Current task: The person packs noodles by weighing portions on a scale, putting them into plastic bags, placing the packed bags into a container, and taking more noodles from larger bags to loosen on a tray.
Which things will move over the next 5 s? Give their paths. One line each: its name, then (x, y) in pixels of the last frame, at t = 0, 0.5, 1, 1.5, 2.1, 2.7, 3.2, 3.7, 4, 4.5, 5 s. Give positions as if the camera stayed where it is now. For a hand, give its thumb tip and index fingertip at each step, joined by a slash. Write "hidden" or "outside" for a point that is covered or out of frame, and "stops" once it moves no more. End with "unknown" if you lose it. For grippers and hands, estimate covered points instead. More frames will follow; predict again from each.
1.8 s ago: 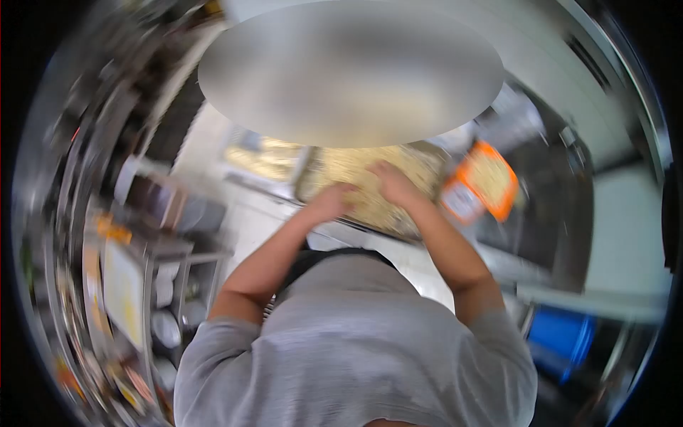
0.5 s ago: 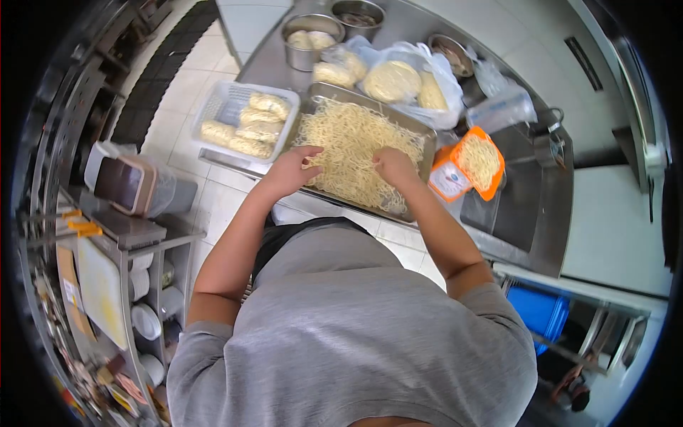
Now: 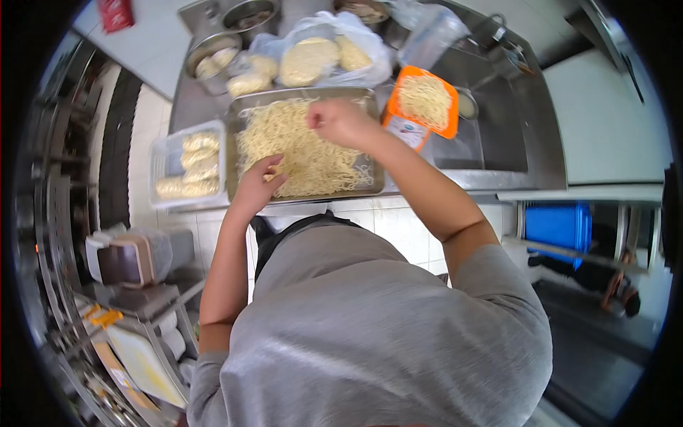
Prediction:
clear plastic portion bag: hidden hidden hidden (437, 34) (444, 18) (316, 132) (304, 119) (285, 108) (270, 105) (363, 131) (311, 129)
portion of yellow noodles: (425, 99) (425, 99) (425, 99) (425, 99) (425, 99) (425, 99) (425, 99) (409, 92) (420, 89) (364, 50) hidden
left hand: (285, 176)/(280, 156) (301, 169)/(296, 148) (302, 166)/(297, 142) (287, 168)/(281, 147) (289, 173)/(284, 153) (286, 127)/(289, 116) (260, 149)/(270, 145) (257, 146)/(265, 117) (248, 146)/(253, 110) (346, 135)/(354, 120) (313, 121)/(312, 97)
right hand: (319, 129)/(314, 125) (329, 156)/(323, 149) (459, 29)/(460, 10) (452, 10)/(452, 7) outside (354, 96)/(353, 78) (330, 137)/(328, 96) (402, 103)/(420, 83) (418, 88)/(418, 76) (355, 58)/(376, 35) (313, 121)/(316, 114)

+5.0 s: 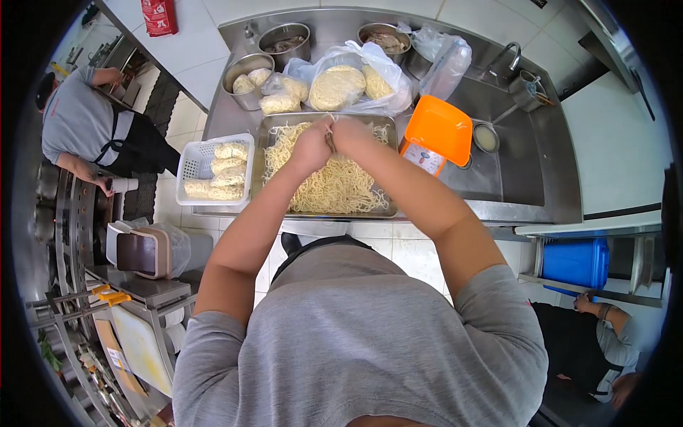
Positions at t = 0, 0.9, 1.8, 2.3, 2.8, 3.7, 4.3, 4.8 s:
clear plastic portion bag: (331, 149) (322, 143) (343, 134) (319, 139) (330, 126) (287, 140) (190, 158) (201, 170)
left hand: (332, 143)/(333, 120) (307, 136)/(324, 115) (304, 122)/(301, 118) (279, 91)/(285, 89) (334, 149)/(337, 133) (270, 144)/(267, 125) (174, 168)/(177, 143) (182, 176)/(173, 159)
right hand: (334, 143)/(338, 137) (360, 147)/(345, 142) (368, 133)/(364, 100) (322, 133)/(323, 116) (340, 117)/(340, 105) (279, 120)/(284, 123) (189, 166)/(187, 153) (205, 168)/(203, 156)

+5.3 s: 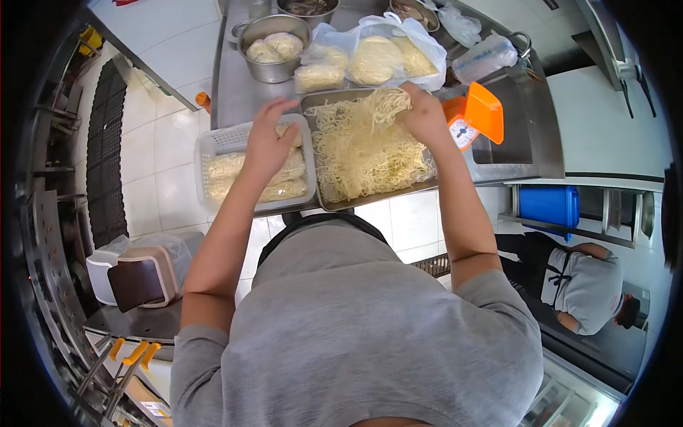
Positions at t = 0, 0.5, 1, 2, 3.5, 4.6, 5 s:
portion of yellow noodles: (384, 109) (355, 123) (524, 86) (466, 104) (489, 112) stops
left hand: (294, 125)/(295, 103) (370, 132)/(373, 92) (426, 141)/(415, 132) (394, 159)/(378, 172) (411, 153)/(401, 153) (390, 190)/(378, 185) (387, 196)/(372, 188)
right hand: (397, 119)/(395, 93) (375, 136)/(365, 116) (565, 75)/(567, 49) (483, 123)/(480, 100) (522, 96)/(516, 91) (553, 92)/(548, 75) (482, 97)/(473, 73)

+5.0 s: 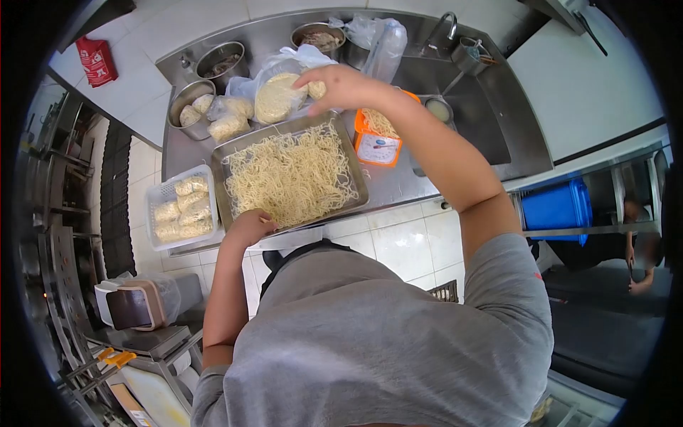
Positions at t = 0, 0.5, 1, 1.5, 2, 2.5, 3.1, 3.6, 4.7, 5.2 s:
clear plastic portion bag: hidden (386, 52) (385, 48) (394, 49) (387, 46) (261, 111) (280, 149) (295, 159) (262, 169) (288, 176)
portion of yellow noodles: (380, 121) (380, 121) (380, 121) (380, 121) (380, 121) (380, 121) (380, 121) (380, 121) (381, 107) (293, 96)
left hand: (275, 226)/(268, 221) (267, 225)/(259, 215) (270, 213)/(262, 204) (267, 213)/(260, 206) (246, 217)/(236, 211) (215, 142)/(215, 136) (273, 170)/(270, 156) (264, 175)/(273, 168) (246, 193)/(247, 171) (269, 190)/(276, 170)
right hand: (320, 94)/(301, 75) (405, 28)/(389, 19) (392, 23)/(389, 16) (406, 18)/(409, 6) outside (282, 46)/(288, 27) (313, 143)/(300, 123) (319, 151)/(317, 124) (383, 109)/(378, 90) (286, 104)/(297, 78)

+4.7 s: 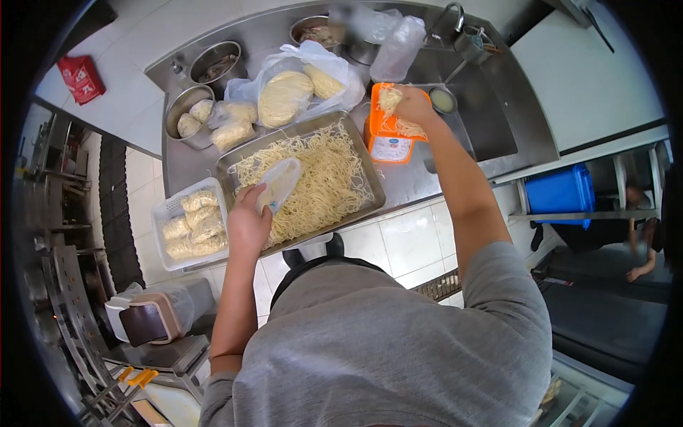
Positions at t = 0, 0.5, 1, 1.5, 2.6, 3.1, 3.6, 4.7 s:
clear plastic portion bag: (279, 184) (306, 187) (271, 186) (257, 183) (235, 186) (259, 185) (204, 183) (207, 178)
portion of yellow noodles: (395, 107) (314, 106) (270, 182) hidden hidden hidden hidden hidden
left hand: (264, 209)/(263, 187) (286, 204)/(291, 181) (265, 189)/(271, 168) (245, 187)/(250, 155) (218, 193)/(224, 163) (220, 200)/(225, 170) (189, 191)/(206, 180) (208, 211)/(214, 178)
right hand: (396, 109)/(390, 89) (303, 115)/(313, 86) (274, 191)/(273, 177) (263, 194)/(259, 179) (243, 186)/(243, 173) (244, 197)/(250, 173) (197, 184)/(195, 176) (211, 175)/(209, 162)

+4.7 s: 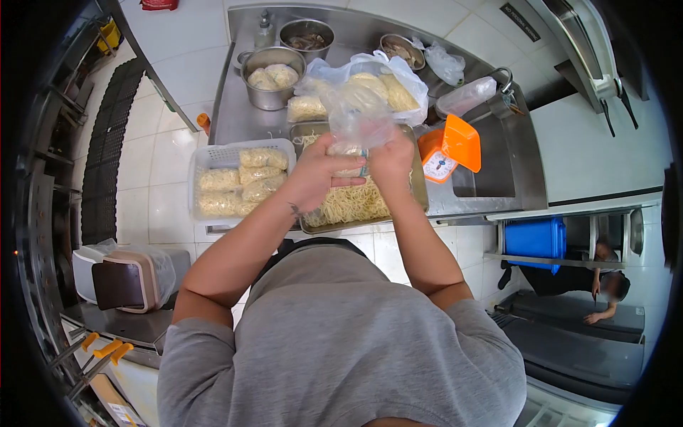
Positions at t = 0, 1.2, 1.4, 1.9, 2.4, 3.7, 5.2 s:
clear plastic portion bag: (354, 133) (289, 175) (243, 179) (208, 165) (220, 163) stops
portion of yellow noodles: hidden hidden hidden hidden hidden (377, 168) (482, 115)
left hand: (361, 163)/(355, 136) (288, 183)/(286, 168) (234, 186)/(228, 166) (193, 191)/(188, 187) (189, 193)/(174, 186) (383, 187)/(373, 148) (380, 191)/(375, 173)
right hand: (366, 133)/(364, 121) (300, 180)/(297, 160) (255, 192)/(249, 163) (217, 166)/(215, 165) (317, 152)/(318, 134) (384, 175)/(377, 152) (497, 112)/(489, 82)

